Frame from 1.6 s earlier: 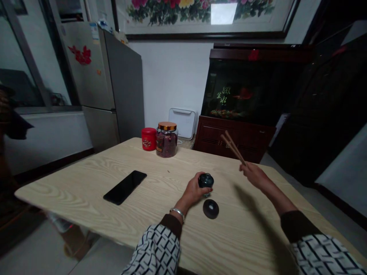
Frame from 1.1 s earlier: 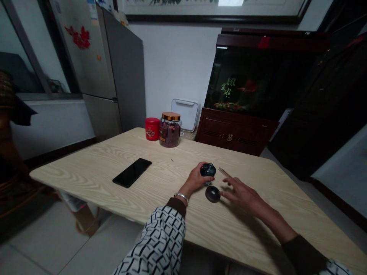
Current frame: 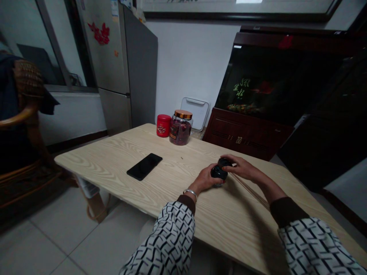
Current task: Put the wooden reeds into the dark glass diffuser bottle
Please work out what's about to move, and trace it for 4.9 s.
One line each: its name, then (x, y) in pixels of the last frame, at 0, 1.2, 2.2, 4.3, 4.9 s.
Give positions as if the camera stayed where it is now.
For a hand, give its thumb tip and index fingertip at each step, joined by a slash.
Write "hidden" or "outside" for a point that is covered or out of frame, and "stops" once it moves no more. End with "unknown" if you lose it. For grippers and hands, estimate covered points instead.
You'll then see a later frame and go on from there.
left hand: (224, 182)/(222, 166) (224, 182)/(221, 165) (223, 182)/(221, 165) (228, 181)/(223, 174) (225, 182)/(220, 169)
right hand: (224, 167)/(220, 157) (222, 166)/(224, 152) (220, 167)/(221, 161) (214, 164)/(223, 161) (221, 165)/(222, 160)

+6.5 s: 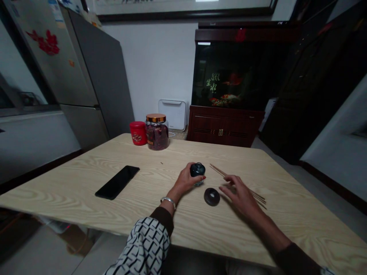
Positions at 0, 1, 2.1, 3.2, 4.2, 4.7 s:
wooden reed: hidden (228, 159) (205, 143) (200, 145) stops
wooden reed: hidden hidden hidden hidden (234, 144) (214, 145)
right hand: (223, 188)/(224, 180) (235, 169)/(235, 171) (200, 158)/(200, 158) (220, 172)/(219, 172) (226, 148)/(229, 148) (209, 153)/(209, 153)

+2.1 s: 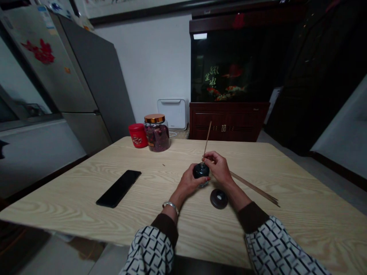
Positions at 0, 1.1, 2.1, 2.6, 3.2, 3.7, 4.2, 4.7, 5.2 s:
wooden reed: hidden hidden (240, 141) (218, 144) (214, 143) stops
wooden reed: hidden hidden hidden hidden hidden hidden hidden (234, 161) (237, 141)
right hand: (203, 158)/(204, 158) (226, 171)/(225, 172) (231, 146)/(234, 146) (213, 152)/(212, 152) (232, 175)/(231, 177) (229, 175)/(230, 177) (228, 175)/(229, 178) (231, 158)/(233, 155) (230, 146)/(235, 144)

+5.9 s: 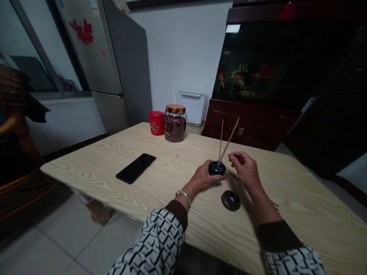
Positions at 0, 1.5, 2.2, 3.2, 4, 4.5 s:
wooden reed: hidden (268, 145) (231, 140) hidden hidden hidden
wooden reed: hidden hidden hidden (242, 172) (262, 141) (230, 138)
right hand: (232, 156)/(231, 157) (256, 150)/(261, 151) (226, 157)/(227, 159) (244, 174)/(241, 173) (248, 148)/(249, 147) (233, 161)/(232, 161)

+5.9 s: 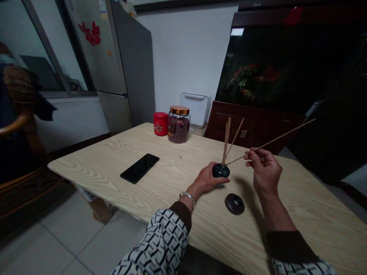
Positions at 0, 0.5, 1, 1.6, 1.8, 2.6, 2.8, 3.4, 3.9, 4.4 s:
dark glass diffuser bottle: (221, 173) (220, 173) (221, 172) (221, 157) (221, 157) (221, 157) (221, 157) (221, 157) (218, 166) (216, 168)
bunch of wooden reeds: hidden hidden (228, 142) (228, 131) (229, 129) (229, 129) (229, 129) (229, 129) (229, 137) (248, 131)
wooden reed: (271, 142) (233, 137) hidden hidden hidden hidden hidden hidden hidden hidden
left hand: (230, 182)/(221, 167) (229, 182)/(221, 168) (227, 182)/(221, 167) (222, 176)/(215, 161) (220, 174)/(217, 166) (246, 114)/(235, 74) (242, 138)/(234, 104) (217, 162)/(214, 161) (222, 175)/(214, 156) (224, 177)/(217, 162)
right hand: (250, 152)/(252, 149) (228, 154)/(228, 157) (219, 175)/(221, 164) (218, 154)/(223, 148) (225, 164)/(227, 161) outside (332, 134)/(323, 98) (227, 153)/(229, 148) (218, 160)/(219, 155) (254, 148)/(256, 155)

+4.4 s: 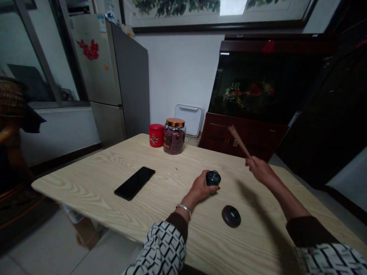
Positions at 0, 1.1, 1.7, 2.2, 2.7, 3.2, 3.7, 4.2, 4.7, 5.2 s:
dark glass diffuser bottle: (213, 180) (214, 182) (214, 181) (213, 181) (214, 182) (213, 181) (216, 188) (219, 190) stops
round dark lid: (231, 216) (221, 164) (217, 168) (216, 169) (218, 170) (216, 170) (221, 175) stops
bunch of wooden reeds: (241, 144) (241, 204) stops
left hand: (220, 189)/(213, 174) (221, 190)/(213, 173) (219, 190)/(214, 174) (219, 190)/(214, 174) (219, 189)/(214, 173) (219, 190)/(214, 174) (217, 200)/(208, 178) (206, 194)/(200, 205) (221, 166)/(208, 179) (206, 118)/(207, 152)
right hand: (247, 160)/(249, 166) (219, 165)/(226, 161) (211, 171)/(217, 165) (214, 168)/(214, 156) (218, 165)/(221, 152) (214, 174)/(213, 166) (217, 179)/(218, 168) (233, 189)/(234, 201) (241, 162)/(244, 179) (304, 127)/(281, 159)

